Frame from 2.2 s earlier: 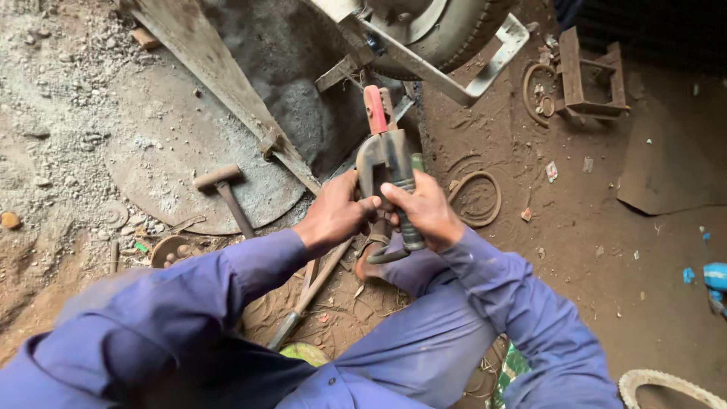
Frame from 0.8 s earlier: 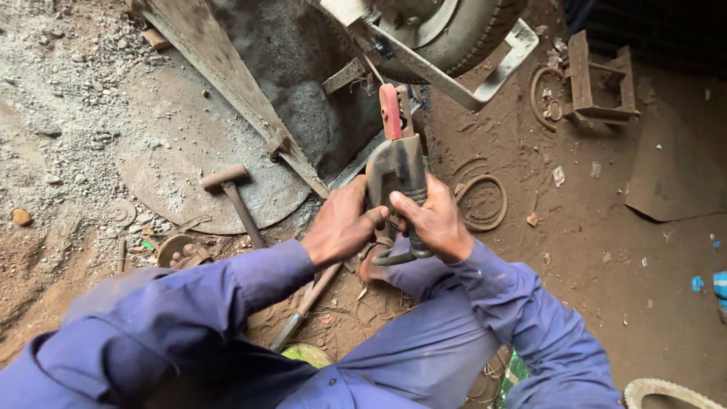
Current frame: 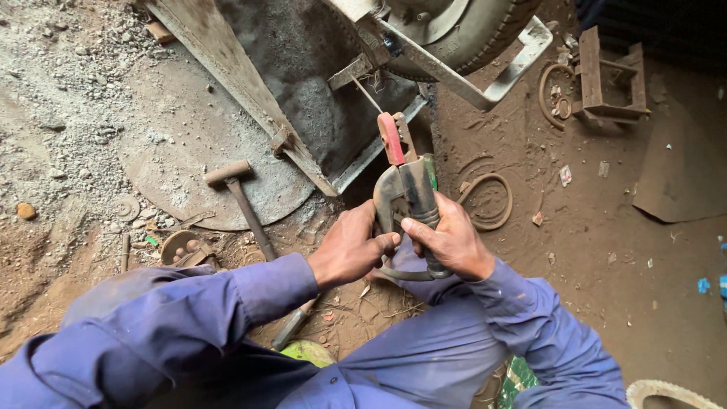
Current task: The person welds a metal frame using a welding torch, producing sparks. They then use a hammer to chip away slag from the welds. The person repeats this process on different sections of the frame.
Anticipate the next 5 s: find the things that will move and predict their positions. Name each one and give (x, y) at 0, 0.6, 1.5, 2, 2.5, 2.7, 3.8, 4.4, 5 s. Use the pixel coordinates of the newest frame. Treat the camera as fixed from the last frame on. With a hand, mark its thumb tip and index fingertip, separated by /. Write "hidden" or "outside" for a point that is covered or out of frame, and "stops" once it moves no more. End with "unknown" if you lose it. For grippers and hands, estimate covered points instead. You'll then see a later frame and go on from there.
welding electrode holder with red jaw: (411, 185) (427, 213) (426, 199) (428, 207) (423, 187) (424, 179) (425, 182) (424, 171) (428, 188)
left hand: (396, 238)/(386, 227) (402, 264)/(394, 241) (403, 251)/(394, 230) (402, 256)/(391, 234) (404, 242)/(394, 220) (404, 231)/(401, 213) (405, 235)/(407, 214) (405, 222)/(405, 201) (407, 242)/(408, 211)
right hand: (403, 222)/(405, 210) (417, 251)/(418, 236) (416, 235)/(416, 224) (417, 240)/(419, 227) (414, 224)/(412, 214) (415, 213)/(409, 205) (419, 207)/(425, 199) (418, 193)/(419, 188) (422, 212)/(425, 201)

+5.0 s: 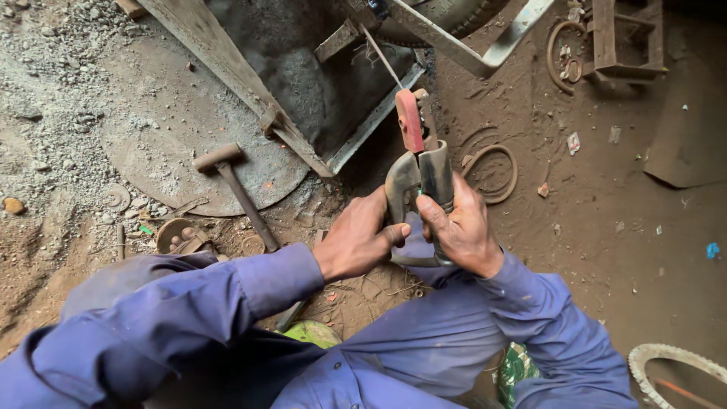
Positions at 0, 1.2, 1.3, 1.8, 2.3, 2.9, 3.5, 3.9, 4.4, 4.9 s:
welding electrode holder with red jaw: (426, 170) (426, 188) (424, 183) (424, 170) (421, 165) (431, 163) (412, 197) (425, 191) (425, 172) (417, 163)
left hand: (404, 229)/(405, 196) (404, 251)/(404, 216) (405, 242)/(408, 207) (405, 227)/(405, 200) (404, 221)/(404, 196) (406, 222)/(407, 203) (403, 249)/(406, 218) (405, 247)/(409, 216) (405, 228)/(406, 210) (401, 221)/(401, 204)
right hand: (419, 197)/(424, 185) (416, 218)/(420, 205) (417, 209)/(422, 198) (415, 197)/(421, 184) (414, 191)/(425, 176) (424, 188)/(422, 186) (412, 222)/(431, 197) (419, 218)/(436, 198) (416, 198)/(432, 191) (412, 192)/(425, 179)

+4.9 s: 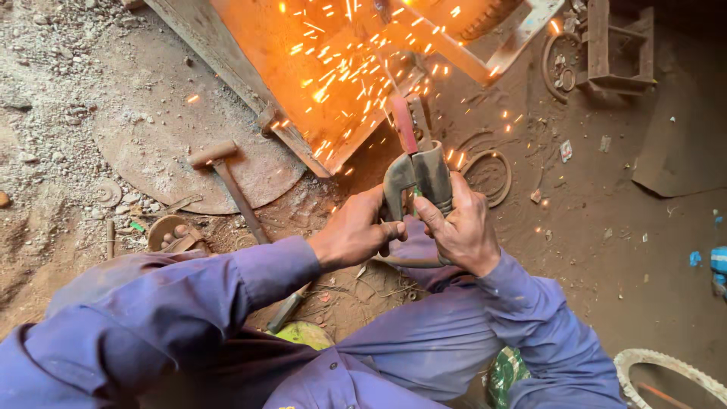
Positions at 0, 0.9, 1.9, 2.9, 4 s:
welding electrode holder with red jaw: (421, 170) (409, 182) (424, 175) (427, 171) (424, 179)

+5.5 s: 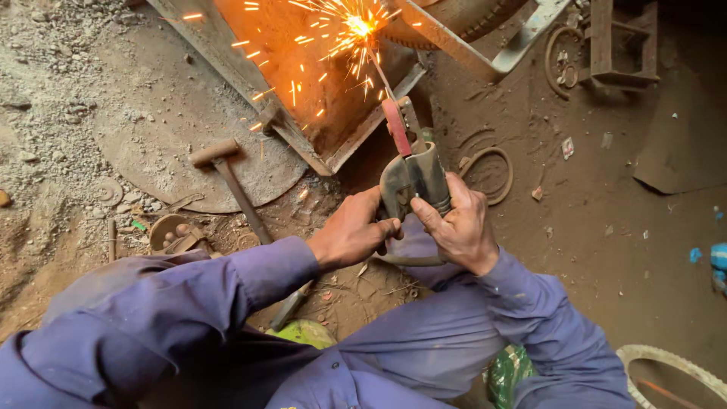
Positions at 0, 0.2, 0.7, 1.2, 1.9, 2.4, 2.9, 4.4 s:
welding electrode holder with red jaw: (418, 172) (419, 170) (434, 165) (415, 179) (417, 171) (416, 167) (413, 174) (410, 167)
right hand: (412, 197)/(423, 182) (412, 194)/(423, 185) (433, 188)/(419, 188) (415, 205)/(418, 195) (410, 196)/(420, 190) (411, 194)/(419, 179) (411, 201)/(415, 189) (405, 193)/(412, 178)

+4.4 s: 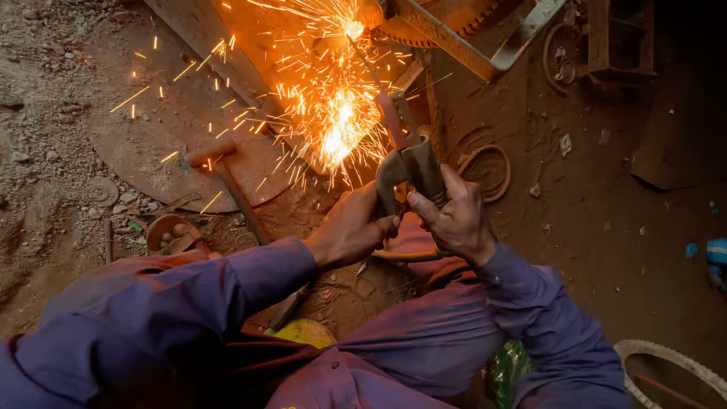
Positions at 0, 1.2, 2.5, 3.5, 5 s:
welding electrode holder with red jaw: (415, 167) (412, 167) (408, 174) (408, 166) (388, 170)
left hand: (395, 220)/(394, 204) (390, 220)/(388, 199) (391, 225)/(387, 206) (389, 218)/(387, 203) (386, 207)/(387, 204)
right hand: (409, 194)/(416, 179) (405, 194)/(418, 186) (404, 199)/(417, 182) (400, 192)/(413, 176) (388, 211)/(394, 183)

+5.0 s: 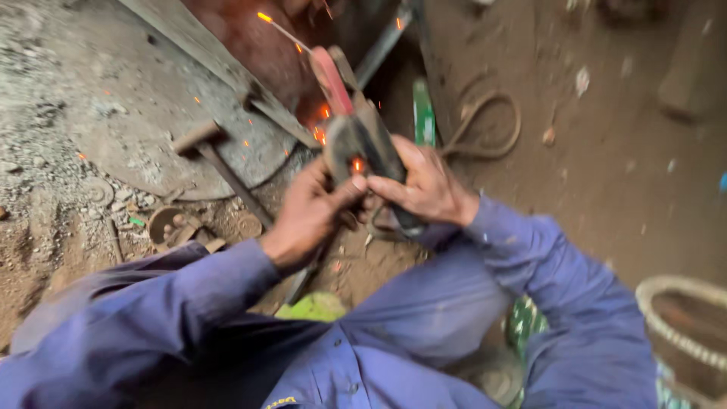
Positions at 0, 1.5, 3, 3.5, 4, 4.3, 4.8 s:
welding electrode holder with red jaw: (363, 136) (251, 116) (213, 119) (211, 126) (213, 126) (213, 130) (217, 121)
rusty metal hammer: (223, 170) (202, 191) (327, 120) (321, 144) (321, 135) (379, 68) (314, 80)
left hand: (366, 178)/(368, 174) (289, 132)/(276, 132) (230, 139)/(229, 134) (231, 141)/(227, 137) (238, 144)/(231, 139) stops
right hand: (369, 182)/(373, 150) (274, 217)/(279, 209) (365, 168)/(359, 140) (366, 185)/(358, 155) (359, 180)/(353, 145) (379, 126)/(372, 116) (347, 146)/(335, 125)

